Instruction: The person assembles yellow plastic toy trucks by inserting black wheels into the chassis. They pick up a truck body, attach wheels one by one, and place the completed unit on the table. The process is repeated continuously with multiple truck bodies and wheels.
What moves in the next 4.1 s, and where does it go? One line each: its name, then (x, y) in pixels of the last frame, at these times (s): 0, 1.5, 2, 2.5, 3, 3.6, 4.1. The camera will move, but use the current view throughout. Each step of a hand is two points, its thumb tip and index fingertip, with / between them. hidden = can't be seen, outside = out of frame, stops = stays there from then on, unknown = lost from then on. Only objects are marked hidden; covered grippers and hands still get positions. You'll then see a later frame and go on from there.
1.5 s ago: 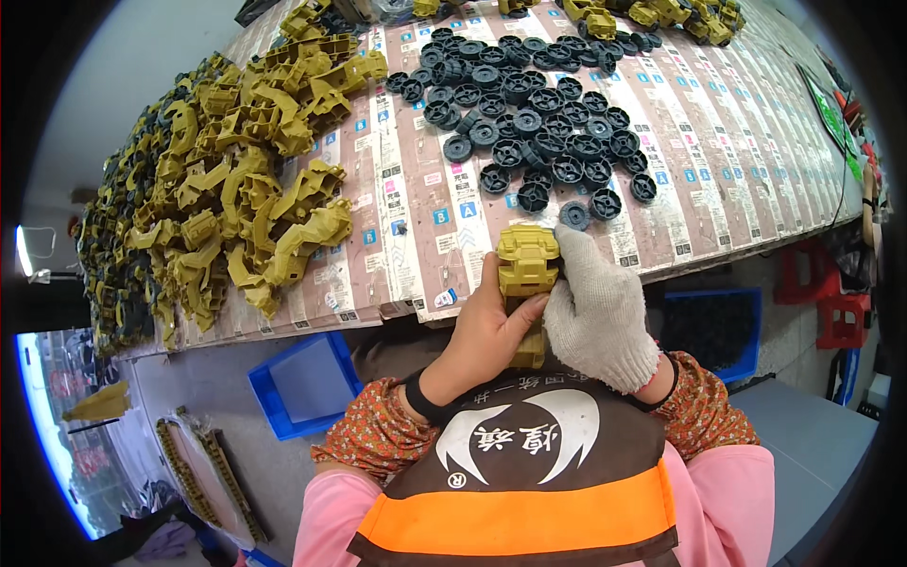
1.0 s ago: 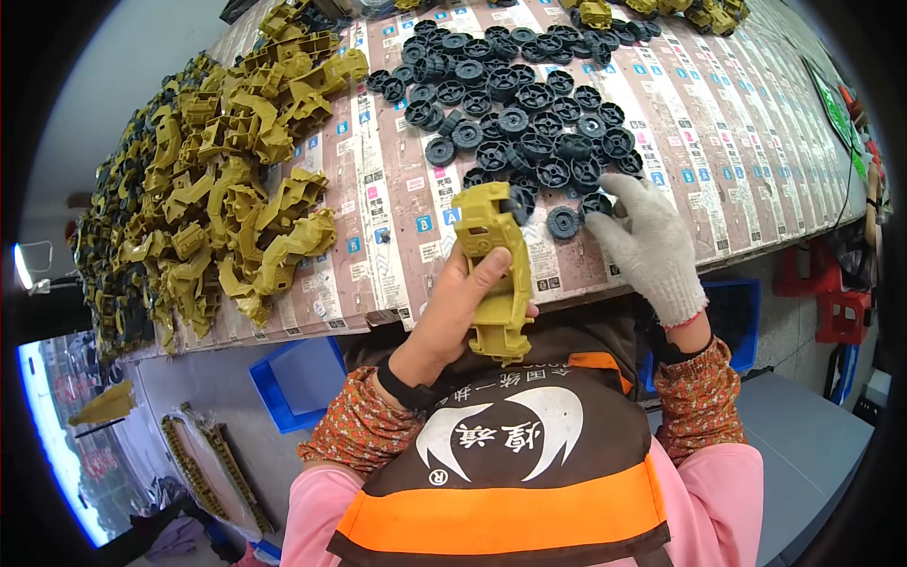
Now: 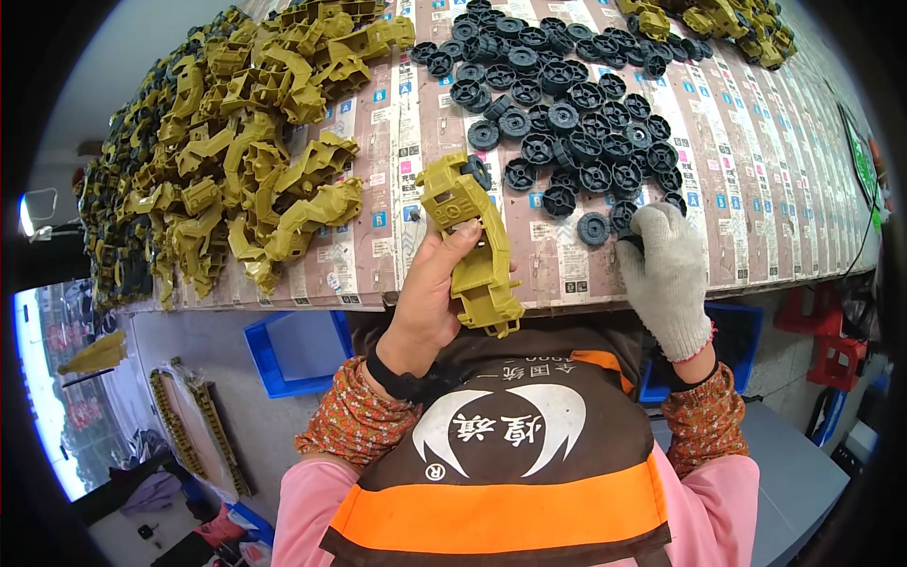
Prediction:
yellow toy truck body: (472, 244) (475, 223) (511, 235) (519, 308) (469, 256) (490, 274) (514, 281)
black plastic wheel: (625, 218) (532, 263) hidden hidden hidden hidden hidden
black plastic wheel: (594, 228) (594, 228) (594, 228) (594, 228) (594, 228) (555, 228) (553, 245)
left hand: (467, 222)/(478, 209) (507, 227)/(477, 191) (532, 262)/(495, 216) (525, 300)/(535, 261) (460, 238)/(477, 208) (505, 253)/(491, 208) (543, 288)/(502, 207)
right hand: (628, 242)/(635, 224) (546, 288)/(540, 246) (553, 310)/(537, 260) (569, 308)/(562, 246) (596, 268)/(597, 247) (563, 243)/(560, 200) (558, 267)/(558, 218)

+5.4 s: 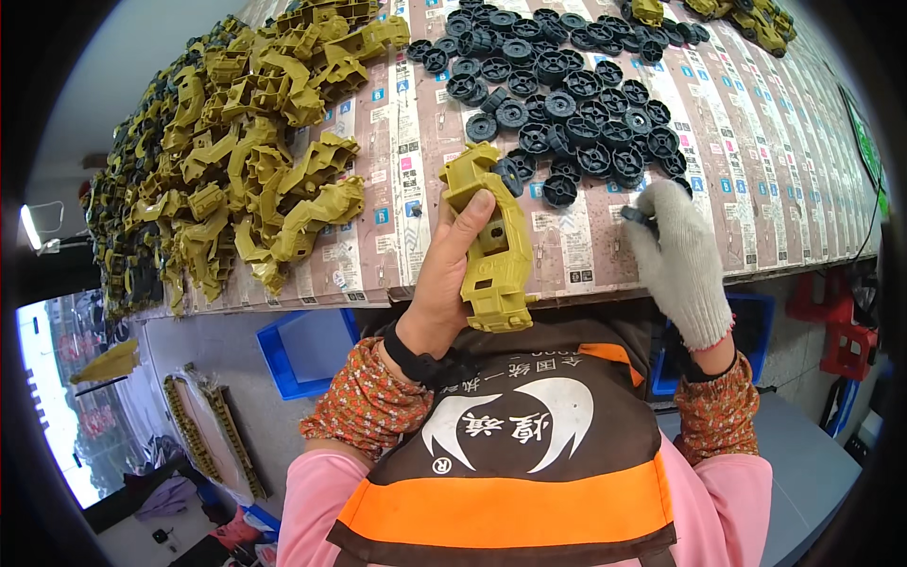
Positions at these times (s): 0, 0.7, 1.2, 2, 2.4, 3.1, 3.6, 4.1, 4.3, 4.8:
yellow toy truck body: (490, 238) (468, 220) (484, 188) hidden hidden hidden hidden hidden hidden hidden
yellow toy truck body: (317, 213) (317, 213) (317, 213) (317, 213) (317, 213) (323, 212) (291, 203) (434, 241) (454, 247) (488, 253)
black plastic wheel: (509, 177) (477, 161) hidden hidden hidden hidden hidden hidden hidden hidden
black plastic wheel: (638, 217) (539, 269) hidden hidden hidden hidden hidden hidden hidden hidden
black plastic wheel: hidden hidden hidden hidden hidden hidden hidden (550, 143) (524, 156) (517, 195)
left hand: (480, 195)/(495, 181) (484, 202)/(414, 151) (513, 187)/(410, 134) (371, 230)/(367, 209) (315, 240)/(314, 225) (326, 237)/(300, 200) (284, 211)/(274, 178) (396, 201)/(443, 196) (422, 210)/(464, 201) (513, 247)/(466, 193)
right hand: (638, 221)/(649, 208) (553, 304)/(549, 252) (515, 284)/(538, 203) (680, 0)/(686, 5) (633, 26)/(629, 23) (545, 100)/(533, 44) (601, 151)/(591, 130) (570, 156)/(555, 141) (535, 171)/(527, 147) (527, 222)/(523, 183)

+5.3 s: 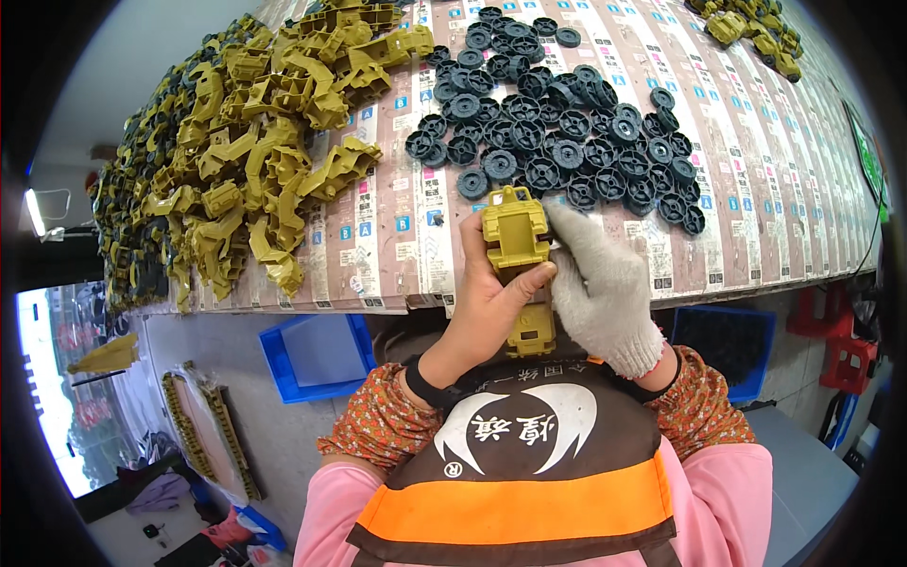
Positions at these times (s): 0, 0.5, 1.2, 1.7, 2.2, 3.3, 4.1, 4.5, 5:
yellow toy truck body: (520, 266) (585, 289) (517, 235) (499, 226) (529, 228) (532, 266) (538, 294) (548, 295) (551, 289)
black plastic wheel: (548, 227) (538, 204) (522, 172) (501, 162) hidden hidden hidden hidden hidden
black plastic wheel: (692, 220) (692, 220) (685, 215) (568, 266) hidden hidden hidden hidden hidden
black plastic wheel: (672, 208) (672, 208) (672, 208) (672, 208) (672, 208) (670, 209) (595, 248) (600, 250) (603, 242)
left hand: (549, 267)/(508, 217) (609, 306)/(593, 236) (515, 195)/(519, 190) (506, 196)/(489, 179) (558, 238)/(500, 175) (455, 188)/(526, 182) (553, 238)/(557, 201) (575, 261)/(562, 202) (579, 268)/(555, 197)
right hand: (562, 256)/(558, 210) (642, 277)/(634, 256) (679, 227)/(687, 214) (580, 290)/(572, 245) (577, 304)/(561, 267) (666, 220)/(679, 195) (604, 248)/(587, 222) (607, 253)/(590, 226) (605, 257)/(598, 230)

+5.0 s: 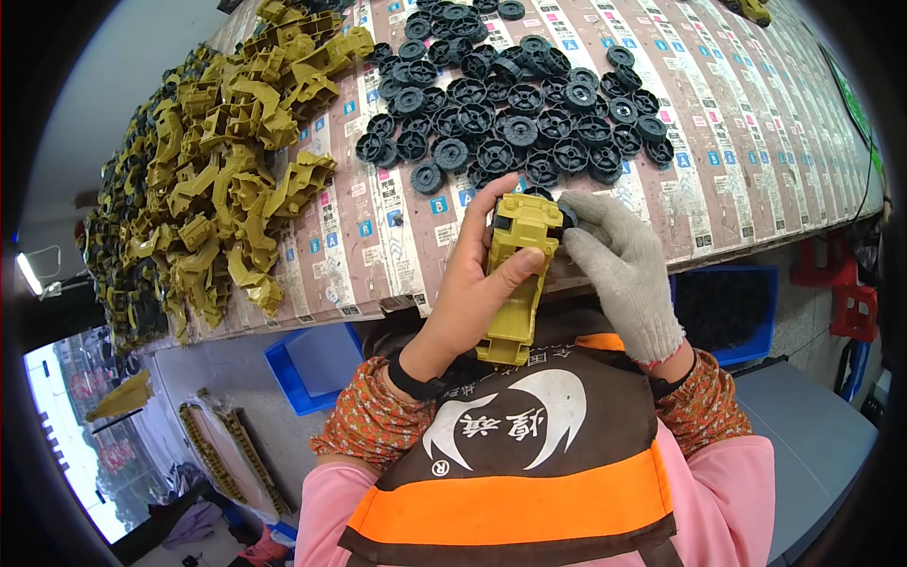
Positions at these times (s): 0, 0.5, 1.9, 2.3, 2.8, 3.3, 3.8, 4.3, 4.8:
yellow toy truck body: (519, 276) (545, 272) (454, 228) (454, 229) (451, 231) outside hidden hidden hidden
yellow toy truck body: (339, 52) (339, 52) (339, 52) (339, 52) (339, 52) (339, 52) (339, 52) (336, 66) (267, 24)
black plastic wheel: (565, 220) hidden (443, 151) (441, 155) hidden hidden hidden hidden hidden
black plastic wheel: (604, 159) (604, 159) (530, 249) (525, 253) hidden hidden hidden hidden hidden
left hand: (543, 252)/(511, 179) (566, 294)/(549, 209) (438, 189)/(410, 156) (454, 198)/(382, 155) (486, 225)/(343, 188) (328, 191)/(309, 165) (339, 108)/(324, 75) (342, 76)/(344, 40) (255, 22)/(228, 18)
right hand: (574, 235)/(564, 206) (591, 267)/(574, 242) (531, 266)/(535, 234) (540, 272)/(531, 243) (512, 314)/(513, 231) outside outside (690, 107)/(684, 91) (649, 103)/(660, 95)

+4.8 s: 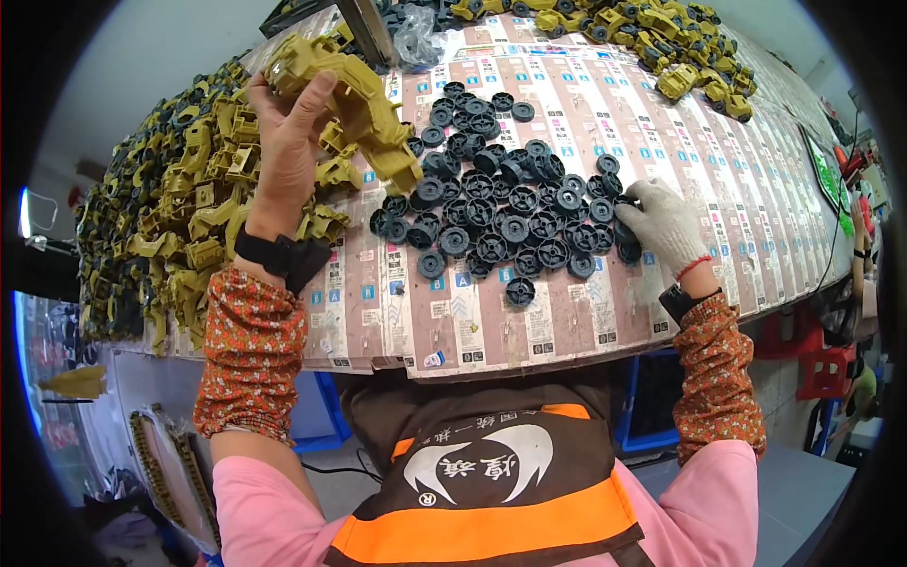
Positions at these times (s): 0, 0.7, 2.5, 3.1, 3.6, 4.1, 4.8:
yellow toy truck body: (326, 82) (309, 144) (484, 322) (461, 294) (474, 302) (502, 308) (514, 286)
yellow toy truck body: (385, 146) (375, 196) stops
black plastic wheel: (626, 210) (597, 219) (505, 258) (461, 222) (494, 247) hidden hidden
black plastic wheel: hidden hidden (626, 229) (513, 316) (518, 339) hidden hidden
left hand: (320, 79)/(292, 61) (269, 119)/(281, 119) (496, 294)/(481, 257) (453, 260)/(452, 246) (489, 289)/(444, 238) (529, 317)/(485, 239) (488, 264)/(499, 233)
right hand: (626, 206)/(637, 198) (600, 219)/(600, 209) (626, 237)/(638, 219) (526, 325)/(505, 324) (525, 371)/(512, 321) (533, 374)/(528, 351) (588, 317)/(568, 315)

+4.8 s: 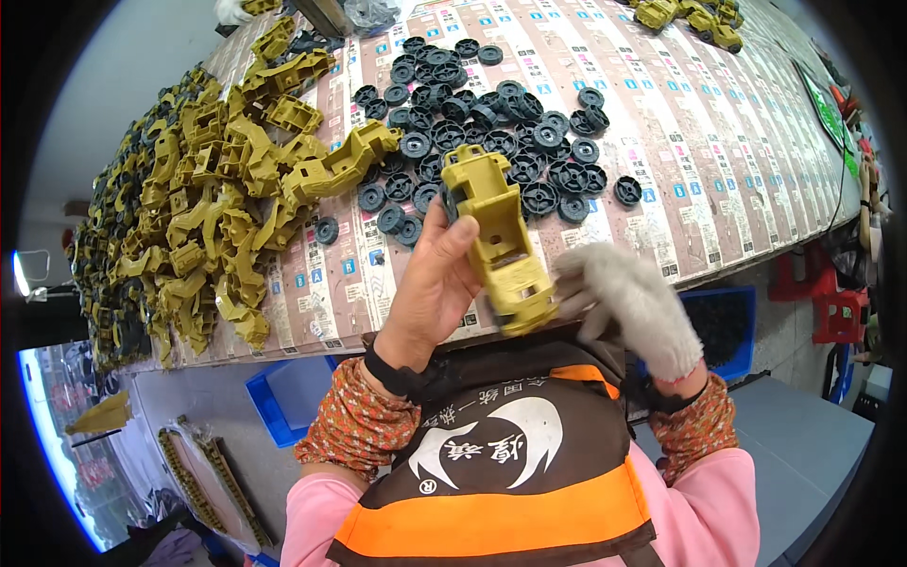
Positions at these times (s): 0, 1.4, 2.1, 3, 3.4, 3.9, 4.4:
yellow toy truck body: (499, 238) (516, 288) (470, 263) (440, 237) (445, 212) outside hidden
black plastic wheel: (626, 190) (551, 267) (483, 200) hidden hidden hidden hidden
black plastic wheel: (592, 177) (592, 177) (597, 181) (505, 275) hidden hidden hidden
left hand: (464, 217)/(477, 182) (530, 300)/(497, 222) (475, 232)/(454, 198) (454, 222)/(379, 176) (473, 211)/(385, 161) (322, 180)/(315, 152) (308, 69)/(282, 53)
right hand: (586, 265)/(565, 265) (559, 278)/(543, 240) (601, 177)/(612, 169) (529, 307)/(511, 266) (480, 304)/(494, 227) outside (535, 63)/(532, 40)

